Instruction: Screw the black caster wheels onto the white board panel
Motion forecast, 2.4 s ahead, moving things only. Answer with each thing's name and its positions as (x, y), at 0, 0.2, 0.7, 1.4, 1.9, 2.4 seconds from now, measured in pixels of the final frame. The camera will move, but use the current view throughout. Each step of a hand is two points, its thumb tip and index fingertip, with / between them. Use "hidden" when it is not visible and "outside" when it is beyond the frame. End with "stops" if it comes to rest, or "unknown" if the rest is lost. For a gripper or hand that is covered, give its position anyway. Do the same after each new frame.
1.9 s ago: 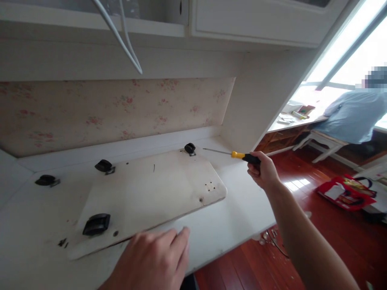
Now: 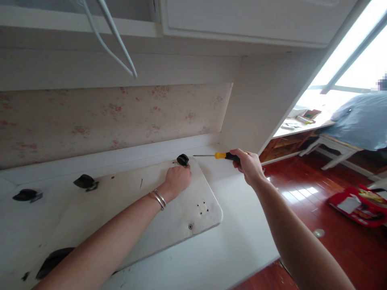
yellow and black screwdriver: (221, 155) (221, 155) (223, 156) (217, 155) (209, 152) (204, 148)
right hand: (231, 150)/(234, 159) (232, 151)/(235, 159) (234, 151)/(236, 161) (226, 149)/(231, 159) (215, 143)/(223, 152) (207, 137)/(214, 143)

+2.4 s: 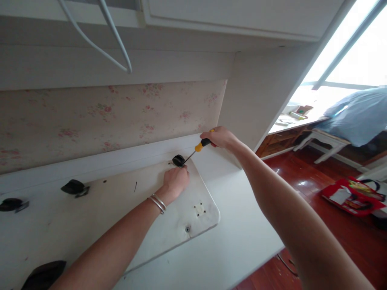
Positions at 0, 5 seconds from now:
yellow and black screwdriver: (199, 147) (187, 148)
right hand: (202, 137)/(209, 142) (181, 138)/(195, 134)

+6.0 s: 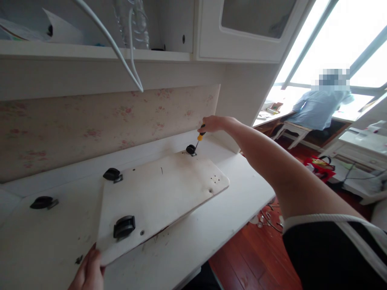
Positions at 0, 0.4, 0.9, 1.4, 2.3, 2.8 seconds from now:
yellow and black screwdriver: (200, 137) (201, 138) (203, 137) (211, 143) (206, 142) (201, 142)
right hand: (198, 132)/(203, 127) (201, 136)/(204, 126) (203, 125)/(210, 126) (215, 132)/(219, 135) (208, 131)/(214, 134) (202, 135)/(204, 130)

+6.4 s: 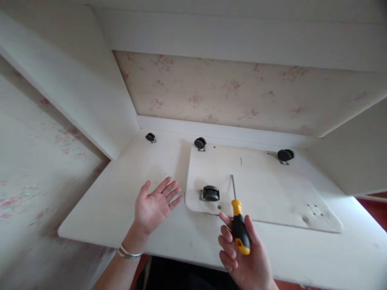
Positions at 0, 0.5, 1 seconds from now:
left hand: (153, 182)/(170, 178) (151, 197)/(181, 198) (148, 197)/(178, 206)
right hand: (243, 217)/(224, 217) (243, 214)/(219, 208) (231, 213)/(213, 213)

